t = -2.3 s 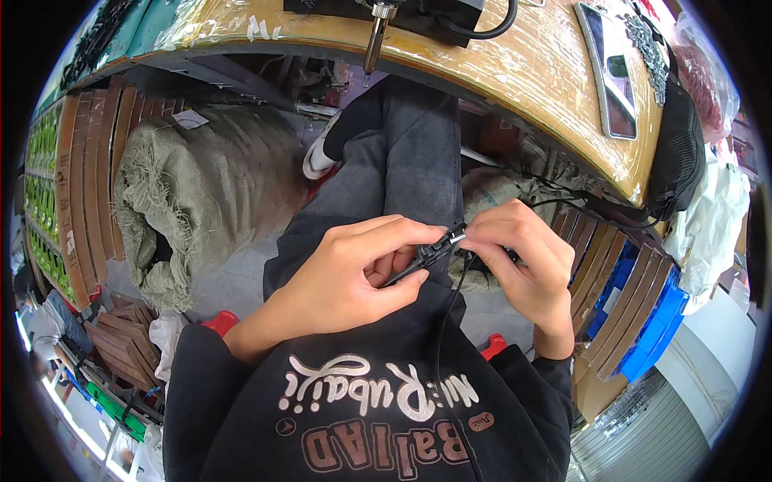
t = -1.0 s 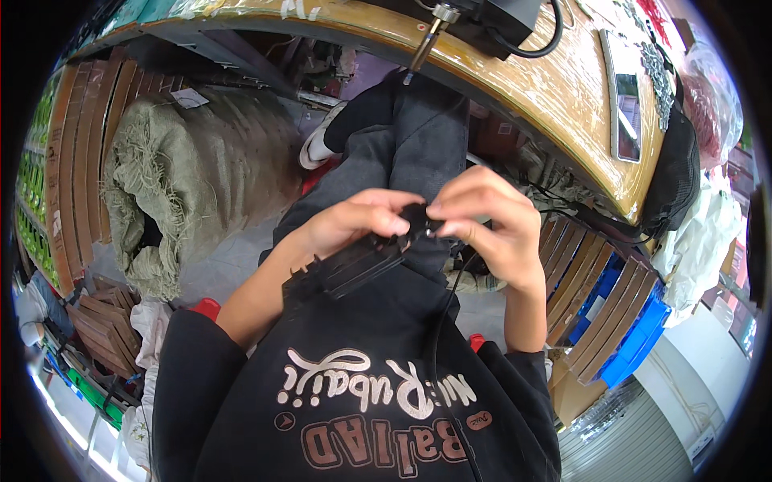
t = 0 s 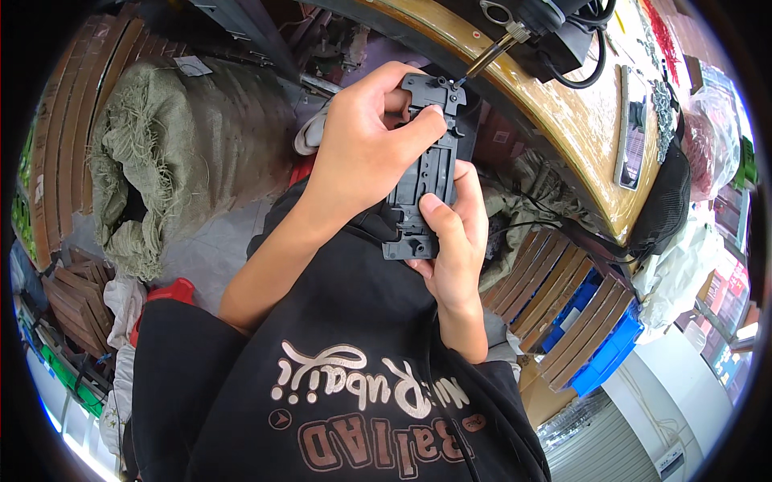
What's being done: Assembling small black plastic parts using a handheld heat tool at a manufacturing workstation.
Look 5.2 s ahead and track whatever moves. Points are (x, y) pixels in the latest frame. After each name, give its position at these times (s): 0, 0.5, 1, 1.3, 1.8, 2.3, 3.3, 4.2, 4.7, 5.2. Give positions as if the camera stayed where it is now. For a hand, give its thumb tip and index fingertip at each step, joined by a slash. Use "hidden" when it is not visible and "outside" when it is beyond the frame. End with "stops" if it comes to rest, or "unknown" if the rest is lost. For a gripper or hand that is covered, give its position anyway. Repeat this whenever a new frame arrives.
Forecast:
black plastic chassis plate: (425, 169) (420, 162) (423, 155) (424, 158) (487, 203) hidden hidden hidden hidden hidden
black plastic chassis plate: hidden hidden hidden hidden hidden hidden (382, 243) (423, 225) (456, 249) (450, 252)
left hand: (438, 113)/(436, 95) (433, 113)/(431, 89) (436, 103)/(439, 84) (438, 104)/(442, 84) (386, 88)/(386, 61) unknown
right hand: (425, 193)/(429, 171) (419, 186)/(423, 166) (423, 181)/(427, 160) (427, 183)/(428, 159) (484, 231)/(504, 210) (485, 247)/(491, 251) (643, 93)/(646, 94) (662, 159)/(664, 150) (511, 243)/(523, 230) (499, 242)/(510, 237)

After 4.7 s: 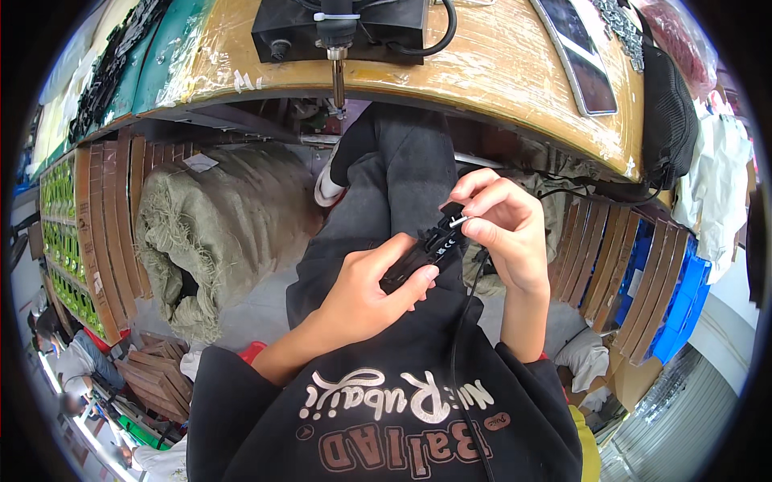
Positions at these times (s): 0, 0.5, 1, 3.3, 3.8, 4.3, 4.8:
black plastic chassis plate: (425, 249) (414, 254) (396, 284) (353, 184) (354, 184) (354, 190) (535, 212)
small metal contact strip: (457, 222) (452, 225) (442, 250) hidden hidden hidden hidden
left hand: (432, 273)/(423, 267) (414, 270)/(404, 261) (402, 254)/(437, 266) unknown
right hand: (465, 226)/(470, 210) (460, 229)/(469, 220) (448, 253)/(459, 244) (371, 206)/(379, 183) (370, 205)/(378, 182) (369, 216)/(377, 190) (531, 225)/(551, 218)

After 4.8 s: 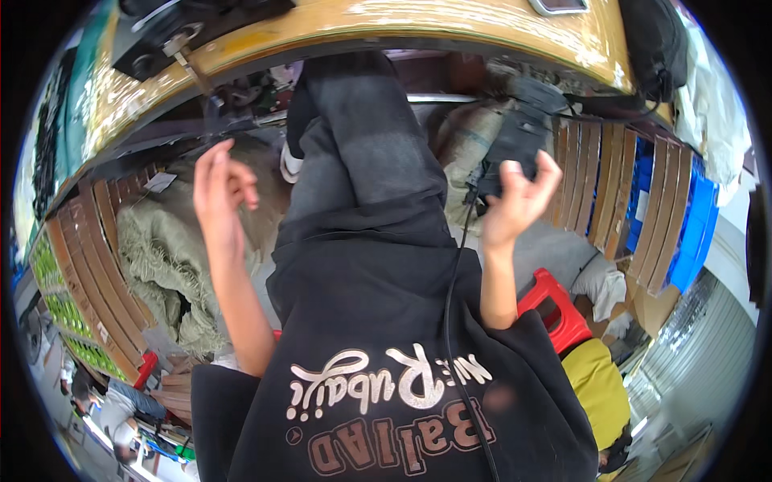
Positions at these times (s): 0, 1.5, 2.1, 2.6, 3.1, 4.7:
small woven sack with rolled rim: (489, 157) (511, 178) (507, 165) (518, 166) (523, 175) (496, 174)
left hand: (220, 155)/(232, 144) (473, 174)/(450, 157) (458, 146)/(465, 147) (479, 150)/(487, 152) (487, 152)/(498, 153) (221, 291)/(221, 279)
right hand: (513, 161)/(537, 150) (553, 238)/(550, 228) (541, 173)/(572, 171) (576, 187)/(575, 190) (586, 195)/(581, 188) outside

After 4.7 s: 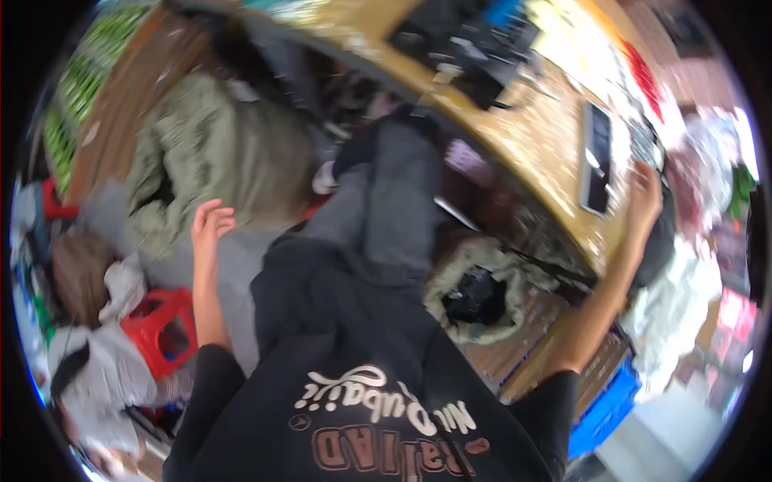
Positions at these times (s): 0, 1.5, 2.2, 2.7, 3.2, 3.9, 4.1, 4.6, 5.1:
black plastic chassis plate: hidden hidden (155, 179) (354, 232) (387, 252) (389, 257) (388, 261) (382, 257) (368, 264)
small metal contact strip: hidden hidden hidden (495, 253) (432, 243) (423, 245) (422, 251) (412, 244) (416, 245)
left hand: (220, 211)/(226, 202) (177, 168)/(170, 173) (148, 207)/(138, 180) (344, 243)/(345, 195) (385, 253)/(391, 228) (389, 271)/(395, 252) (387, 275)/(394, 258) (380, 266)/(393, 251) (393, 243)/(418, 258)
right hand: (636, 177)/(641, 164) (638, 173)/(639, 177) (637, 175)/(638, 176) (496, 255)/(507, 250) (432, 248)/(446, 240) (427, 247)/(437, 238) (427, 253)/(437, 245) (415, 249)/(427, 244) (422, 248)/(441, 237)

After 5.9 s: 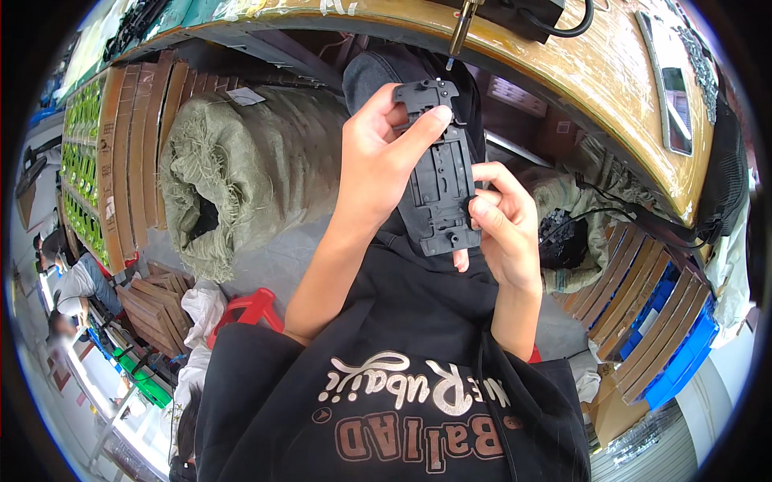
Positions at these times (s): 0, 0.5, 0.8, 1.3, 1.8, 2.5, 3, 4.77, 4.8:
black plastic chassis plate: (437, 169) (439, 162) (438, 161) (441, 159) (445, 160) (436, 150) (439, 153) (549, 252) (544, 249)
left hand: (444, 114)/(438, 102) (448, 103)/(445, 91) (447, 101)/(444, 89) (448, 99)/(445, 87) (455, 106)/(445, 86) (457, 113)/(443, 83) (462, 111)/(447, 82) (252, 153)/(254, 147) (248, 156)/(251, 150)
right hand: (470, 202)/(461, 180) (477, 196)/(467, 173) (476, 195)/(466, 172) (479, 195)/(468, 171) (485, 223)/(475, 166) (462, 215)/(464, 158) (470, 215)/(468, 155) (557, 253)/(564, 256) (550, 248)/(557, 251)

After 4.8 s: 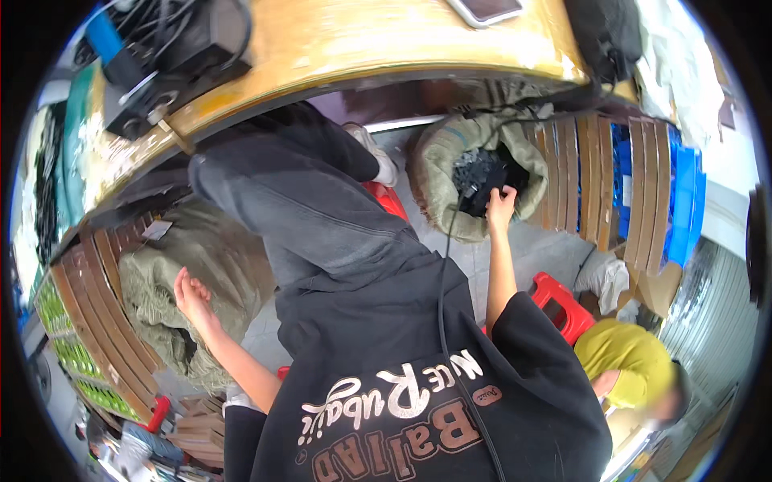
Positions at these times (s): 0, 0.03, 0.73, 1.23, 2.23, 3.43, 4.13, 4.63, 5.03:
black plastic chassis plate: hidden hidden hidden hidden (147, 323) (352, 311) (363, 328) (380, 341) (385, 343)
small metal contact strip: hidden hidden hidden hidden hidden (341, 277) (347, 299) (363, 313) (371, 311)
left hand: (184, 274)/(184, 267) (184, 277)/(184, 271) (190, 324)/(189, 325) (217, 308)/(207, 305) (144, 325)/(135, 319) (362, 365)/(354, 371) (369, 389)/(358, 387) (383, 402)/(368, 399) (389, 403)/(374, 398)
right hand: (495, 192)/(505, 189) (487, 191)/(496, 189) (552, 151)/(551, 150) (642, 86)/(655, 78) outside (354, 275)/(342, 254) (363, 296)/(352, 278) (380, 305)/(365, 289) (386, 299)/(365, 287)

